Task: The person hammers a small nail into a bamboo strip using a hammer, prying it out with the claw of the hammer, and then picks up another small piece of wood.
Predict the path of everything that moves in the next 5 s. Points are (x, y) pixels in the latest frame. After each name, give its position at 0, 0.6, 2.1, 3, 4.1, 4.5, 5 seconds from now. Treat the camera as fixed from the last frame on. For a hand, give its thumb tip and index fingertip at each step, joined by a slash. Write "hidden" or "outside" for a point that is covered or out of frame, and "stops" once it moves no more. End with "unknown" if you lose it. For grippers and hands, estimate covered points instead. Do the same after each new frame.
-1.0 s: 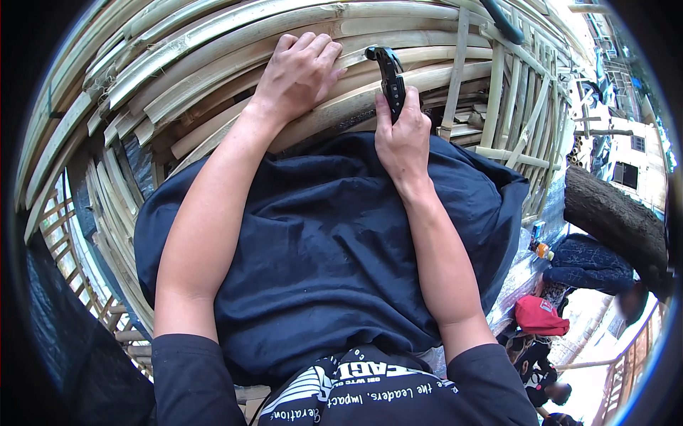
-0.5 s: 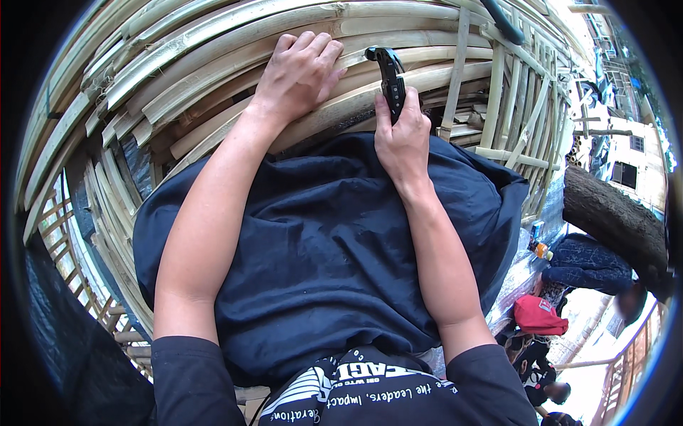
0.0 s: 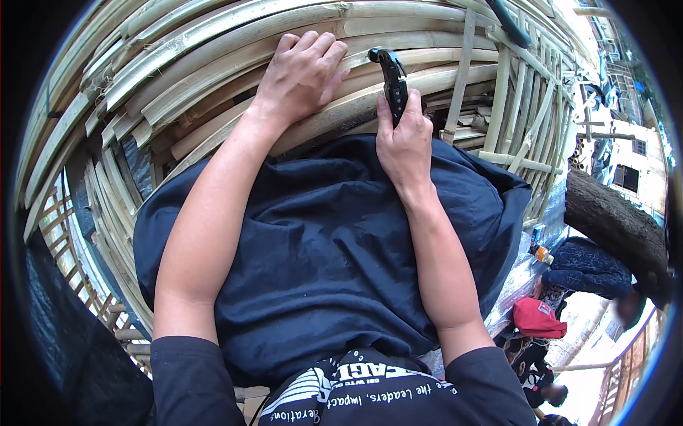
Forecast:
black claw hammer: (395, 83) (393, 83) (395, 82) (394, 82) (397, 81) (397, 81) (442, 80)
right hand: (381, 97)/(394, 102) (379, 98)/(395, 105) (382, 97)/(394, 100) (380, 97)/(394, 102) (382, 95)/(395, 100) (382, 96)/(395, 99) (403, 94)/(419, 91)

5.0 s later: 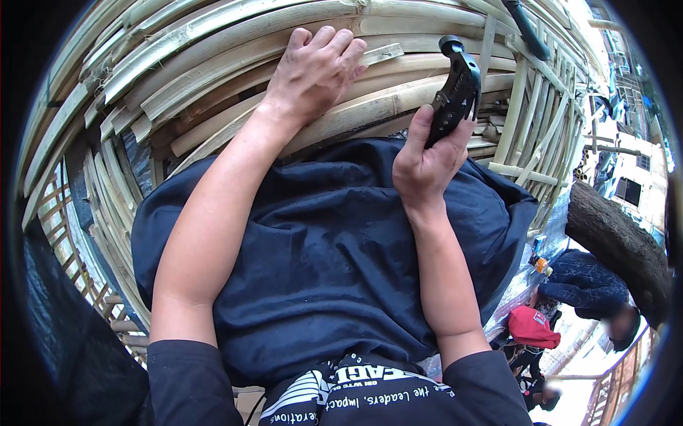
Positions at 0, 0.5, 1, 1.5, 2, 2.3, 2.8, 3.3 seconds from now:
black claw hammer: (458, 89) (407, 82) (442, 90) (432, 90) (454, 101) (453, 101) (451, 90) (427, 86)
right hand: (416, 102)/(432, 99) (393, 103)/(406, 99) (398, 107)/(416, 99) (396, 107)/(412, 102) (410, 110)/(426, 108) (400, 108)/(418, 105) (419, 97)/(427, 105) (398, 100)/(412, 105)

